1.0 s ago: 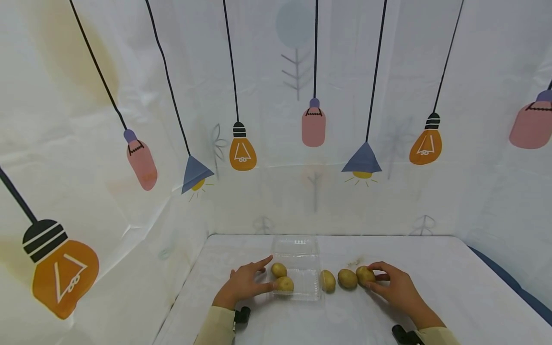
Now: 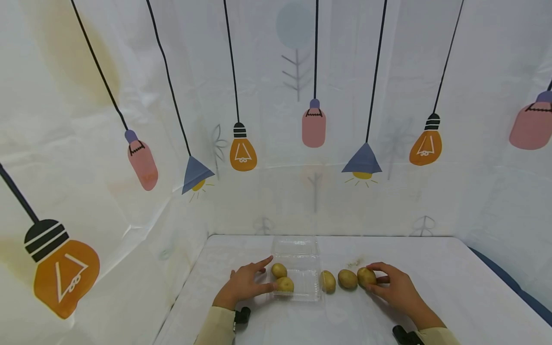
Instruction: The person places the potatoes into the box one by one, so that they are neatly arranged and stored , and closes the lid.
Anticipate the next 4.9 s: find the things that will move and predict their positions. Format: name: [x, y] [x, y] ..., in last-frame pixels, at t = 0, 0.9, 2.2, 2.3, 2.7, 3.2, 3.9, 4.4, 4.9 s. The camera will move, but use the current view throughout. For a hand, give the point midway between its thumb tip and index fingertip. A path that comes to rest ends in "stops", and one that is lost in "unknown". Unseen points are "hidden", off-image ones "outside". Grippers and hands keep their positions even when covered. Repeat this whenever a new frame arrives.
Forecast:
round yellow-brown potato: [366, 277] [367, 278] [367, 277] [367, 277] [359, 276] [339, 273] [315, 273] [304, 281] [301, 284]
right hand: [370, 283] [370, 283] [370, 282] [369, 282] [361, 279] [342, 277] [318, 277] [308, 286] [305, 289]

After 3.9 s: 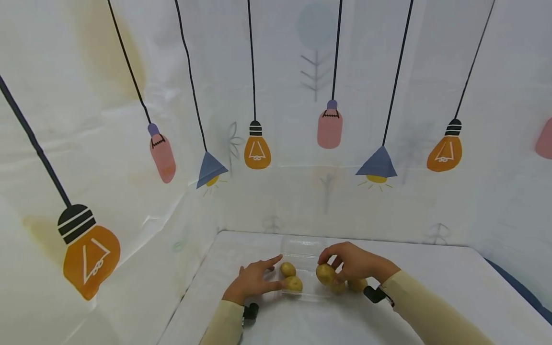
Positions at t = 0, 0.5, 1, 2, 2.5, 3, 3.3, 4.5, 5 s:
round yellow-brown potato: [325, 274] [314, 282] stops
right hand: [328, 278] [318, 287] [314, 290] [313, 291] [313, 291] [312, 291] [314, 290] [354, 282] [366, 282]

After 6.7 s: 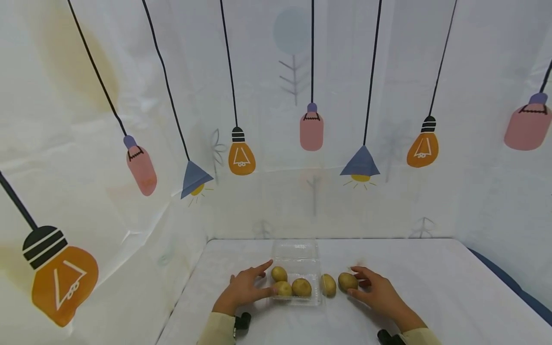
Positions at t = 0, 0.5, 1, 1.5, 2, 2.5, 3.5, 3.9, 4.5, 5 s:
round yellow-brown potato: [348, 282] [348, 282] [349, 282] [349, 283] [349, 283] [351, 284] [350, 284] [348, 283] [336, 272] [317, 270]
right hand: [352, 285] [351, 285] [352, 288] [353, 289] [353, 289] [354, 288] [353, 289] [350, 289] [337, 278] [320, 277]

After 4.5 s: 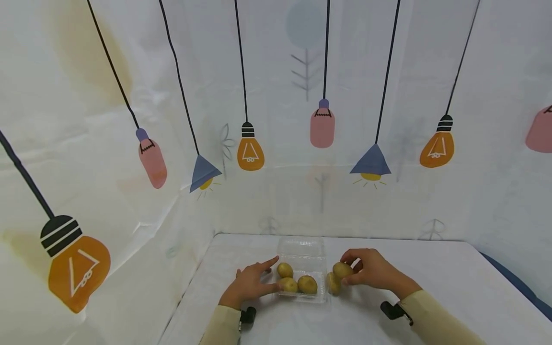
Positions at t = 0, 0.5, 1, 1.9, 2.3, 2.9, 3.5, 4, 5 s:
round yellow-brown potato: [342, 271] [324, 269] [307, 268] [298, 267] [298, 268] [299, 268] [298, 269] stops
right hand: [344, 277] [326, 275] [308, 274] [299, 273] [299, 273] [298, 273] [299, 273] [302, 274] [309, 271]

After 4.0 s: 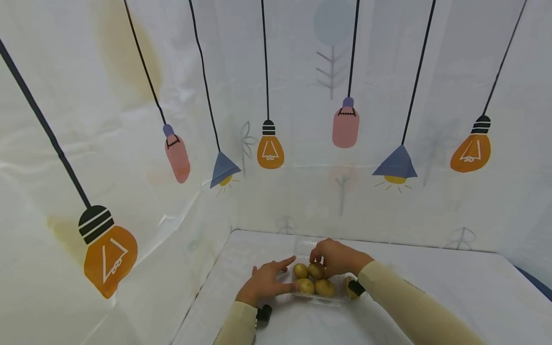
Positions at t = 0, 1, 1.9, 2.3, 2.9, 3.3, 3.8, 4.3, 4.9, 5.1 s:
right hand: [319, 275] [327, 274] [376, 283] [378, 285] [378, 287] [369, 291] [356, 292] stops

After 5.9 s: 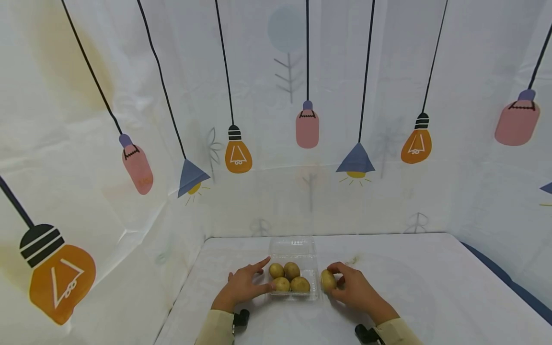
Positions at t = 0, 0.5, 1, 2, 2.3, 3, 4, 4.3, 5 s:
oblong yellow potato: [328, 281] [329, 282] [330, 282] [336, 275] [332, 269] [310, 263] [298, 266] stops
right hand: [329, 285] [329, 285] [330, 287] [337, 279] [333, 273] [311, 267] [300, 272] stops

